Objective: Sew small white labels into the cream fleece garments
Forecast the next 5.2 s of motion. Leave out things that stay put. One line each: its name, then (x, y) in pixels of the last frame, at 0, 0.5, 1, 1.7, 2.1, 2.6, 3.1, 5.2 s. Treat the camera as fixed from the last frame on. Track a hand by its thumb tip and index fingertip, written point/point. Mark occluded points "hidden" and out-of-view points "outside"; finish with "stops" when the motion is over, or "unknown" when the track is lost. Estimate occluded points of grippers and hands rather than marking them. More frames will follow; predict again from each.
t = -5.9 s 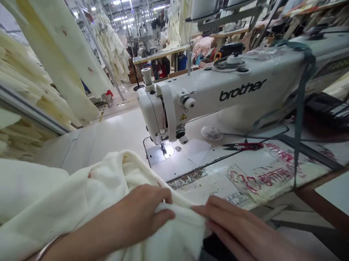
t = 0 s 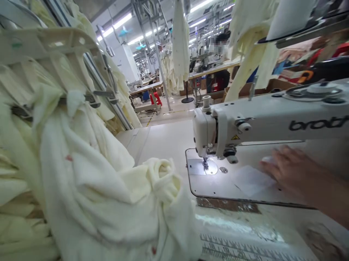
cream fleece garment with pink prints: (112, 196) (115, 188) (139, 186) (148, 187) (150, 187) (150, 187) (148, 185) (155, 158)

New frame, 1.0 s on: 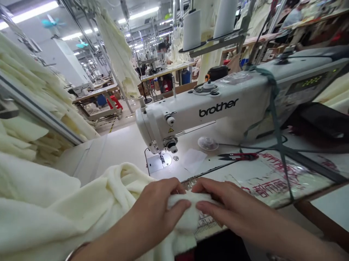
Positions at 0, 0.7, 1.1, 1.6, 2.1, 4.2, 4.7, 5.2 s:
cream fleece garment with pink prints: (104, 210) (116, 205) (119, 204) (119, 204) (116, 203) (120, 169) stops
left hand: (189, 203)/(186, 200) (163, 166)/(159, 169) (157, 163)/(153, 164) (158, 160)/(154, 162) (158, 157)/(160, 157) unknown
right hand: (199, 201)/(193, 201) (173, 165)/(175, 167) (167, 160)/(169, 163) unknown

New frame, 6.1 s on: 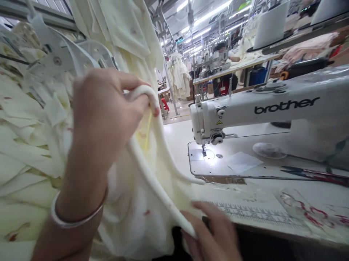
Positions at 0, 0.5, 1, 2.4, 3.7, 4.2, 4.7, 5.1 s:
cream fleece garment with pink prints: (145, 188) (155, 173) (160, 160) (161, 159) (165, 160) stops
left hand: (149, 94)/(154, 91) (173, 131)/(172, 134) (184, 169)/(180, 174) (211, 165)/(209, 170) (200, 150)/(197, 152) (200, 148)/(200, 152) (200, 148)/(201, 149) (200, 147)/(201, 148)

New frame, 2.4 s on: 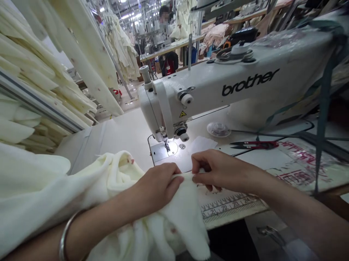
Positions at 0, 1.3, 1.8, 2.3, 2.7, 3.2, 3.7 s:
cream fleece garment with pink prints: (109, 199) (122, 182) (125, 182) (124, 184) (122, 185) (121, 181) (119, 176)
left hand: (180, 176)/(179, 181) (163, 149)/(160, 153) (162, 147)/(163, 151) (162, 146)/(164, 147) (162, 145)/(163, 145) (161, 146)/(162, 147) (154, 144)/(156, 145)
right hand: (196, 179)/(197, 177) (172, 143)/(174, 143) unknown

